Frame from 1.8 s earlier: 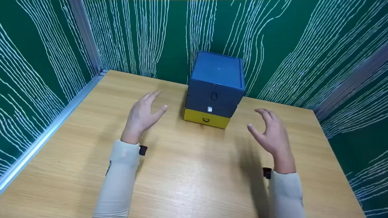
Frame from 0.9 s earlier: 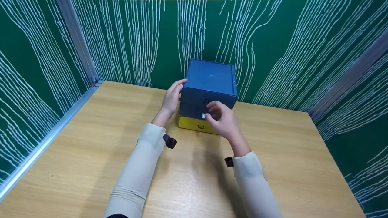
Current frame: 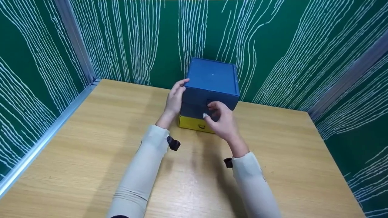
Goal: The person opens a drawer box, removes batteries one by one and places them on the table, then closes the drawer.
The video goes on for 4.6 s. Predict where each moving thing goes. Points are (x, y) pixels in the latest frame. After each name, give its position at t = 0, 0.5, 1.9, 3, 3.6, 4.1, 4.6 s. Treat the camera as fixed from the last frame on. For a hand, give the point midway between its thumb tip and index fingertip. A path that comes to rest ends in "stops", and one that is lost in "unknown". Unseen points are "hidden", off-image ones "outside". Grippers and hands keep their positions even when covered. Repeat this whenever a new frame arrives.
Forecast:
blue plastic drawer with ring handle: (210, 99) (209, 104) (209, 117) (209, 123) stops
right hand: (214, 109) (215, 114) (216, 130) (216, 135) (230, 111) (223, 103) (220, 105)

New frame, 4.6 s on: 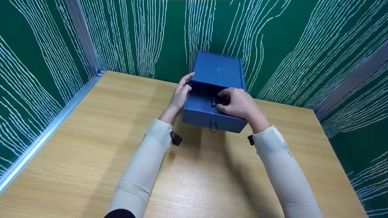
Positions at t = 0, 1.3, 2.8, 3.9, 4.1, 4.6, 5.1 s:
black and gold battery: hidden hidden (218, 103) (221, 101) (223, 100) (228, 99) (232, 98)
right hand: (225, 99) (225, 101) (224, 101) (228, 99) (230, 98) (235, 98) (239, 97)

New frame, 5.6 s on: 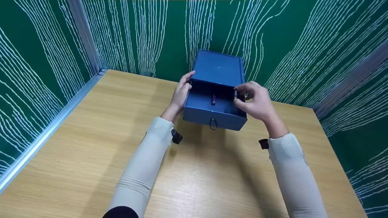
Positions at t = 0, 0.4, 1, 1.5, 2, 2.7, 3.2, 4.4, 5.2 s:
black and gold battery: (235, 94) (241, 97) (247, 100) (248, 104) hidden hidden hidden (241, 129) (240, 130)
right hand: (242, 94) (248, 95) (253, 99) (254, 103) (250, 110) (248, 119) (248, 123) (249, 129) (251, 118)

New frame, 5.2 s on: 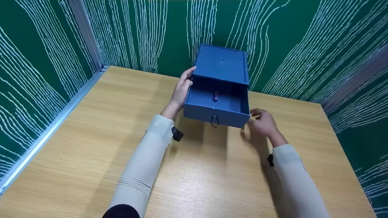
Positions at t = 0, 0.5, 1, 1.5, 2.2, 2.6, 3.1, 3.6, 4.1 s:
right hand: (256, 115) (256, 109) (260, 99) (257, 89) (241, 85) (229, 91) (225, 94) stops

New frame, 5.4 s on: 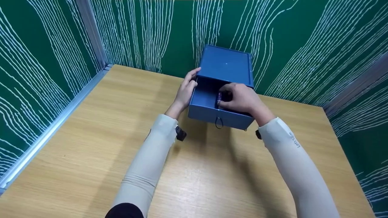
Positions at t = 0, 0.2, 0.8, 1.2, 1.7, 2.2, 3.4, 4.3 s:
purple battery: (219, 96) (219, 96) (221, 95) (222, 92) (230, 89) (239, 89) (260, 95) (255, 113)
right hand: (226, 96) (227, 96) (227, 94) (228, 93) (236, 89) (246, 89) (266, 96) (261, 112)

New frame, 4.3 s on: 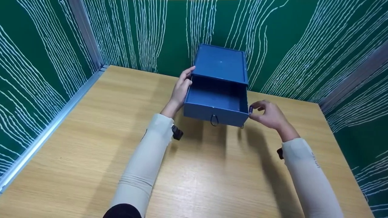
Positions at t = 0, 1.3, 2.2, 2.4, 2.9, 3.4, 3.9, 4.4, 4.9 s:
purple battery: (250, 111) (247, 124) (246, 125) (246, 125) (246, 125) (246, 125) (246, 125) hidden hidden
right hand: (257, 110) (253, 124) (254, 124) (255, 121) (255, 115) (260, 119) (261, 123) (235, 128) (222, 126)

